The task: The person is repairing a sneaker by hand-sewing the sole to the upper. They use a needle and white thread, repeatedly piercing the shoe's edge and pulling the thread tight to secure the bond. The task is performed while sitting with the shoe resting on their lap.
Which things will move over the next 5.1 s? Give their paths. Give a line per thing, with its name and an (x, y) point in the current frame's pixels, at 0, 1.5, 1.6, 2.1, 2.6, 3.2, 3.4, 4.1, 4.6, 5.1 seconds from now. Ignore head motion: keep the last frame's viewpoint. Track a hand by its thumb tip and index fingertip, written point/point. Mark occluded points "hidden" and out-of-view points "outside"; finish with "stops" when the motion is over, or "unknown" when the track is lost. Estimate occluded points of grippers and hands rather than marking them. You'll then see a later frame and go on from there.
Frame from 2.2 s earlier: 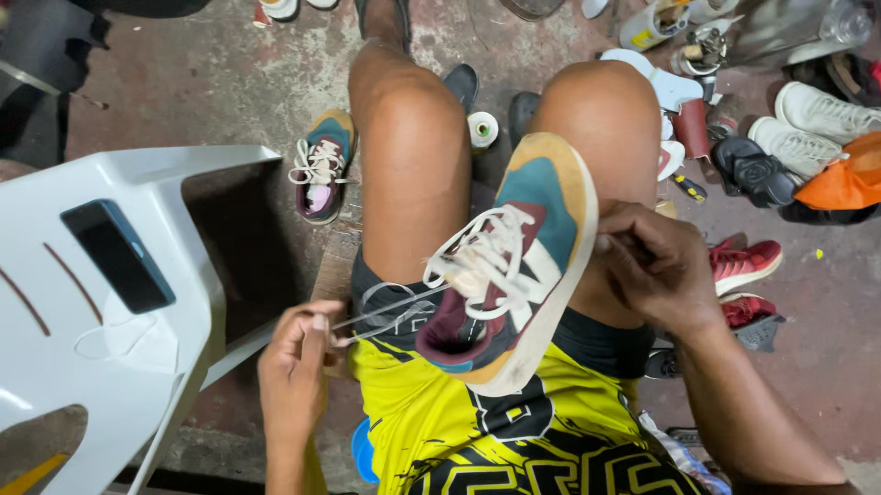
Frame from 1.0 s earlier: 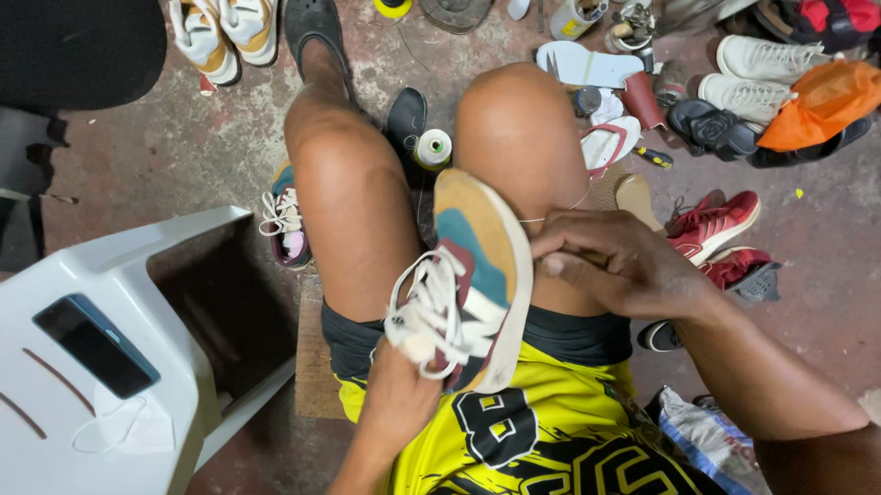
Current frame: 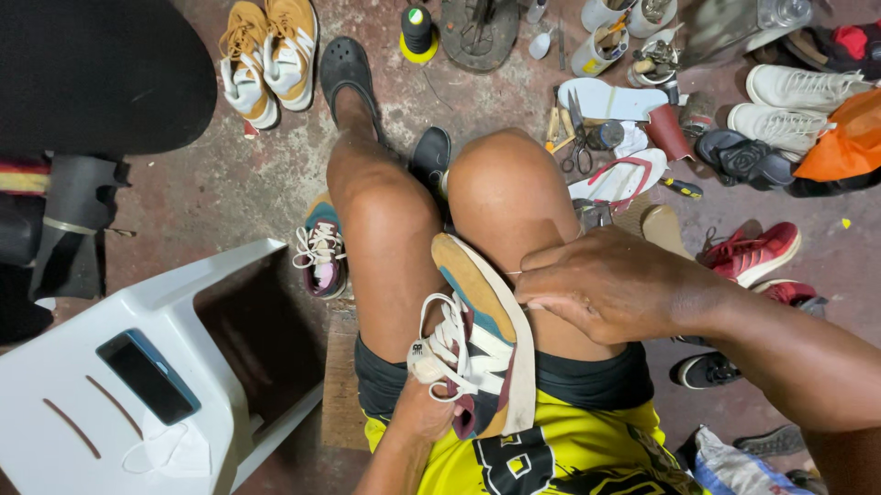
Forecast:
wooden-handled sewing awl: hidden hidden hidden hidden (502, 275) (505, 271) (506, 270) (509, 266) (505, 266) (538, 271)
left hand: (468, 363)/(471, 322) (486, 380)/(490, 347) (488, 382)/(492, 347) (476, 365)/(481, 333) (474, 366)/(477, 338) (467, 379)/(471, 365) (474, 384)/(474, 370) (468, 380)/(464, 342) (469, 382)/(464, 360) (460, 397)/(455, 367)
right hand: (540, 312)/(532, 304) (571, 291)/(533, 288) (569, 292)/(531, 289) (549, 301)/(513, 292) (537, 295)/(519, 279) (525, 303)/(537, 280) (525, 302)/(546, 280) (531, 301)/(522, 288) (537, 299)/(525, 290) (524, 295)/(572, 257)

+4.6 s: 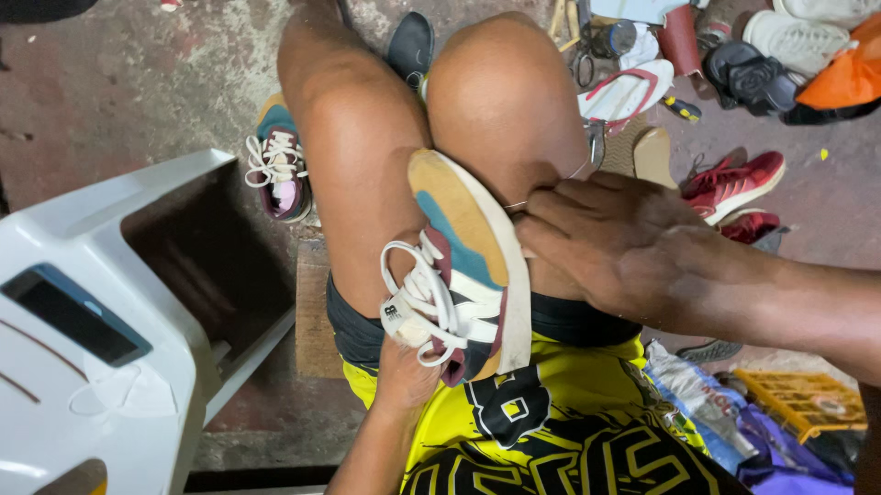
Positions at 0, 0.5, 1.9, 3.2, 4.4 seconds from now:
teal, tan and maroon sneaker: (464, 269) (455, 277) (511, 266) (481, 226) (484, 241)
wooden-handled sewing awl: (518, 212) (552, 216) (558, 242) hidden (594, 189)
white thread: (516, 205) (531, 202) (516, 240) (533, 268) (564, 180)
left hand: (454, 328)/(448, 303) (443, 340)/(438, 309) (482, 242)/(469, 217) (580, 284)/(548, 166) (448, 299)/(430, 296)
right hand: (553, 255)/(542, 243) (534, 245)/(594, 201) (530, 254)/(529, 238) (580, 255)/(559, 209) (533, 220)/(551, 145)

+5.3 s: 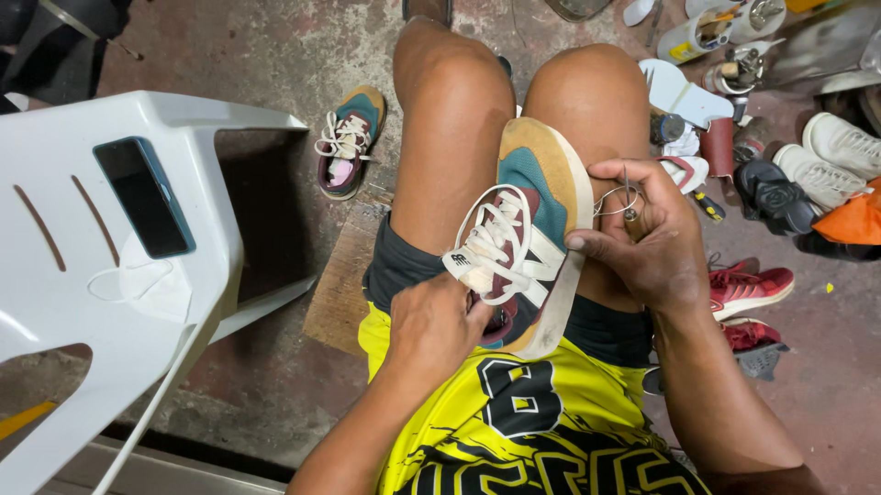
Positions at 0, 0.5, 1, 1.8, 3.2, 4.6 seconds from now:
teal, tan and maroon sneaker: (527, 241) (520, 243) (518, 236) (503, 257) (469, 289) (449, 305)
wooden-handled sewing awl: (630, 213) (620, 220) (625, 212) (600, 233) (538, 232) (552, 253)
white thread: (611, 201) (422, 316) (417, 319) (572, 221) (610, 182) (610, 182)
left hand: (492, 293)/(478, 284) (374, 326)/(369, 360) (340, 352)/(322, 367) (472, 294)/(481, 285) (476, 343)/(479, 331) (392, 325)/(421, 271)
right hand: (566, 237)/(597, 173) (555, 243)/(592, 180) (564, 240)/(600, 186) (540, 250)/(566, 185) (520, 222)/(544, 225) (580, 272)/(563, 238)

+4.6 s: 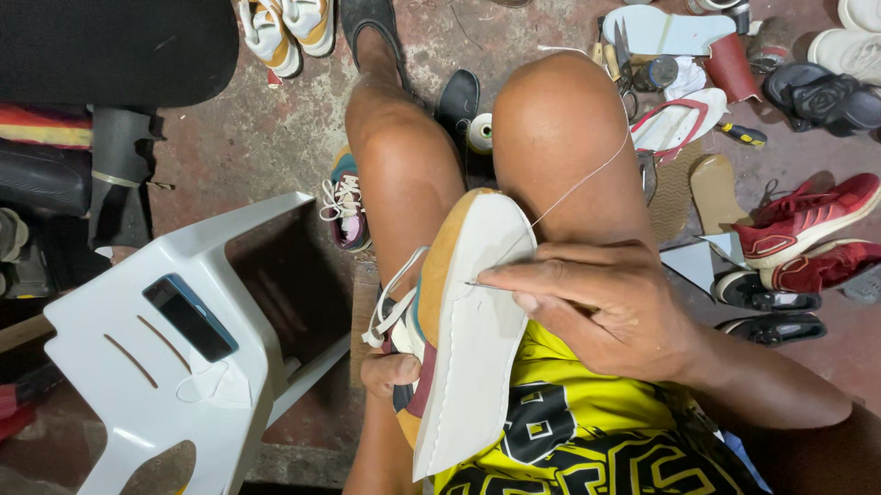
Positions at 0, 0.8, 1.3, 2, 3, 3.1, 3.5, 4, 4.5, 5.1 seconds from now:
teal, tan and maroon sneaker: (458, 327) (456, 299) (474, 298) (482, 300) (499, 290) (508, 279) (505, 276) (496, 271) (486, 289) (483, 291)
wooden-handled sewing awl: (490, 286) (520, 258) (536, 231) hidden (618, 246) (617, 246) (615, 247) (612, 248) (609, 250) (602, 258)
white thread: (578, 183) (578, 183) (578, 183) (578, 183) (385, 336) (382, 330) (412, 315) (409, 361) (553, 160) (543, 164)
left hand: (407, 363)/(424, 303) (455, 351)/(453, 293) (486, 346)/(490, 318) (494, 342)/(501, 320) (350, 346)/(372, 351) (339, 345)/(336, 342) (433, 336)/(406, 296) (361, 390)/(371, 389) (445, 356)/(444, 348) (417, 355)/(434, 356)
right hand: (527, 294)/(494, 272) (570, 268)/(530, 248) (572, 262)/(526, 235) (583, 280)/(533, 241) (583, 249)/(578, 241) (594, 239)/(591, 235) (567, 222)/(564, 223) (582, 237)/(577, 236) (569, 256)/(556, 250) (563, 264)/(543, 254)

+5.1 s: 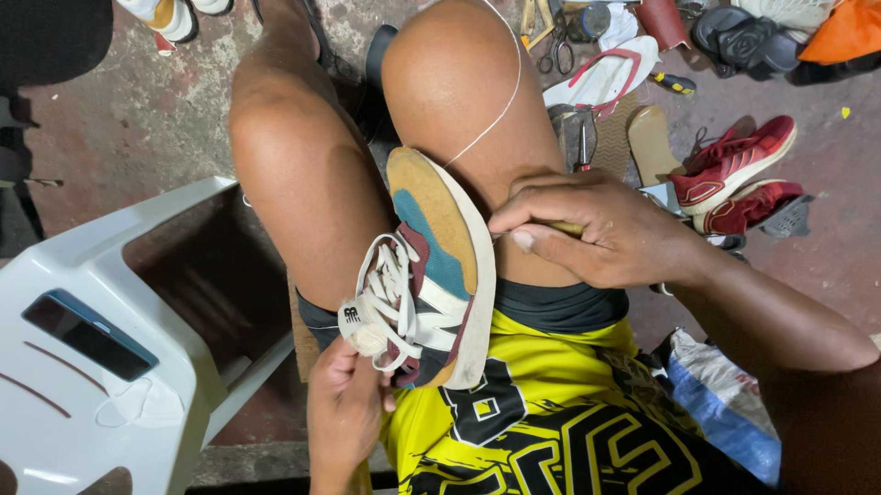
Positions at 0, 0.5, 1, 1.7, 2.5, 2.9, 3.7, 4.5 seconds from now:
teal, tan and maroon sneaker: (434, 275) (433, 274) (439, 266) (445, 261) (432, 276) stops
wooden-handled sewing awl: (557, 227) (561, 224) (570, 216) (579, 213) (557, 223) (552, 224) (479, 233) hidden
white thread: (489, 128) (488, 126) (332, 329) (353, 378) (474, 129) (475, 131) (480, 137) (477, 152)
left hand: (375, 347)/(394, 345) (370, 368)/(372, 361) (327, 353)/(310, 341) (331, 400)/(341, 389) (418, 322)/(432, 317) (438, 336)/(435, 289) (427, 316)/(439, 274) (416, 301)/(431, 263)
right hand: (517, 238)/(495, 228) (518, 235)/(499, 225) (526, 232)/(509, 221) (536, 231)/(519, 220) (516, 240)/(492, 228) (513, 240)/(492, 225) (510, 237)/(482, 224) (485, 251)/(475, 233)

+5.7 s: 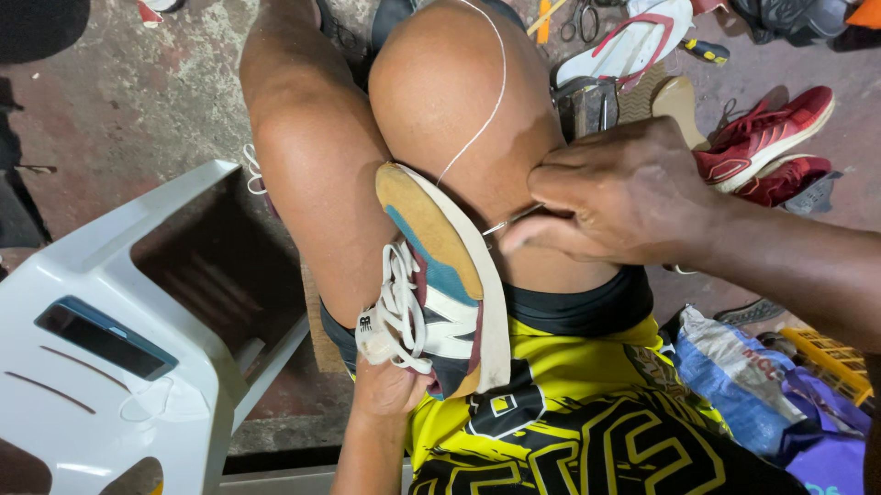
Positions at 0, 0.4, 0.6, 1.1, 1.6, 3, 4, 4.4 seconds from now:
teal, tan and maroon sneaker: (440, 286) (454, 286) (454, 286) (454, 286) (454, 286) (417, 295) (431, 282) (404, 303)
wooden-handled sewing awl: (523, 214) (513, 232) (507, 230) (564, 241) (529, 245) (620, 109) (550, 217) (530, 247)
white thread: (496, 228) (489, 221) (483, 219) (479, 228) (458, 271) (494, 175) (476, 216) (494, 208)
left hand: (408, 326)/(415, 294) (333, 351)/(324, 331) (449, 312)/(420, 283) (456, 237)/(453, 236) (396, 291)/(382, 266) (493, 299)/(446, 167) (370, 305)/(341, 258) (401, 359)/(361, 325)
right hand: (509, 240)/(565, 204) (524, 231)/(578, 215) (519, 232)/(561, 216) (519, 271)/(534, 251) (503, 272)/(505, 261) (555, 94)/(574, 76) (520, 238)/(494, 186) (483, 268)/(485, 177)

